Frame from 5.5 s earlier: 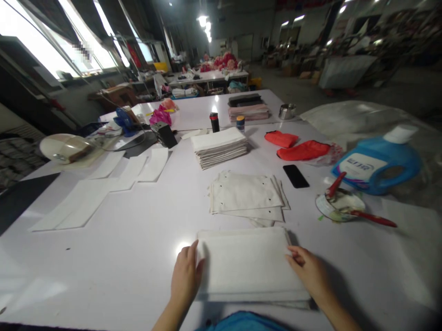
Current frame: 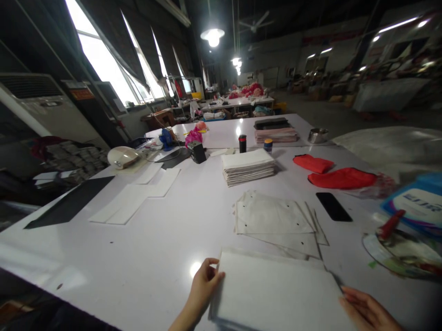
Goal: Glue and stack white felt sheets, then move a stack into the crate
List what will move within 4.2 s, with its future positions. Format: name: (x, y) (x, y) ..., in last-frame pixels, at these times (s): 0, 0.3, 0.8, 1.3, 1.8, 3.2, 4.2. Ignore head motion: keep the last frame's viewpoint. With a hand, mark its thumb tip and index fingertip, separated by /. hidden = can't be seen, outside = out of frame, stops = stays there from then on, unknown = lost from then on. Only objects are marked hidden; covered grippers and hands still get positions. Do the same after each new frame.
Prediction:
white felt sheet: (276, 294) (277, 291) (276, 293) (278, 292) (278, 293) (279, 277) (279, 277)
left hand: (223, 272)/(219, 266) (223, 271)/(220, 266) (225, 270)/(220, 266) (226, 271)/(220, 267) (225, 273)/(221, 267) (256, 287)/(260, 265) (245, 267)/(244, 244)

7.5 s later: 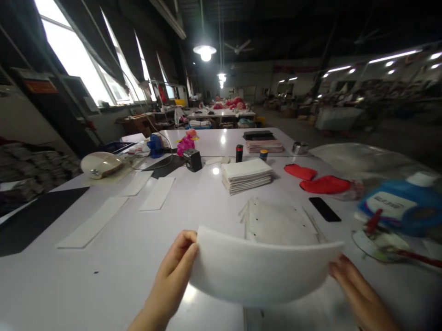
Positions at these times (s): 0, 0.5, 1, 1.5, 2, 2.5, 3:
white felt sheet: (262, 271) (317, 304) (308, 297) (303, 300) (304, 297) (313, 299) (305, 297)
left hand: (195, 243)/(195, 248) (261, 280)/(251, 270) (258, 283)/(252, 275) (256, 282)/(247, 275) (258, 283)/(250, 276) (272, 289)/(280, 273) (288, 292)/(289, 270)

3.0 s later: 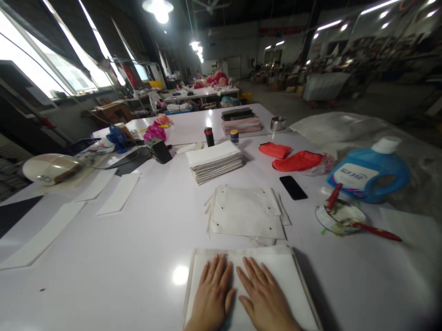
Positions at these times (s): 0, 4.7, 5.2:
white felt sheet: (119, 193) hidden (246, 289)

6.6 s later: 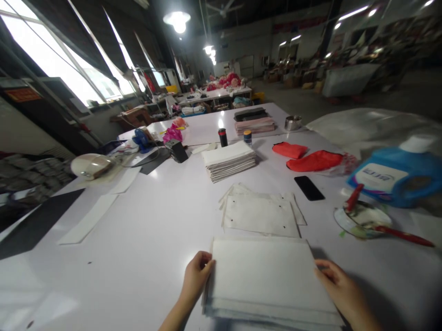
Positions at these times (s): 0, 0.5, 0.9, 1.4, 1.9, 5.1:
white felt sheet: (90, 218) (90, 218) (90, 218) (90, 218) (90, 218) (118, 209)
left hand: (213, 260)/(211, 261) (215, 260)/(217, 253) (249, 281)/(249, 253) (250, 282)/(250, 254) (236, 279)/(235, 252) (46, 246)/(52, 238)
right hand: (315, 270)/(314, 265) (314, 269)/(313, 265) (315, 270)/(313, 265) (264, 268)/(260, 247) (287, 265)/(291, 245) unknown

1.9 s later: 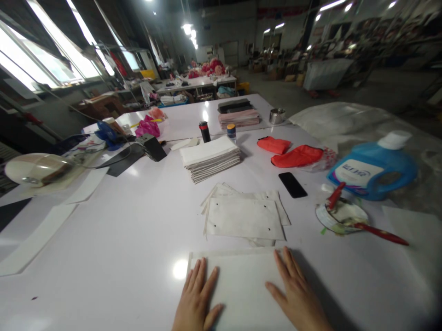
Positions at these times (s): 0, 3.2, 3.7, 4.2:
white felt sheet: (38, 238) (56, 233) (208, 310) (252, 294)
left hand: (217, 304)/(215, 272) outside unknown

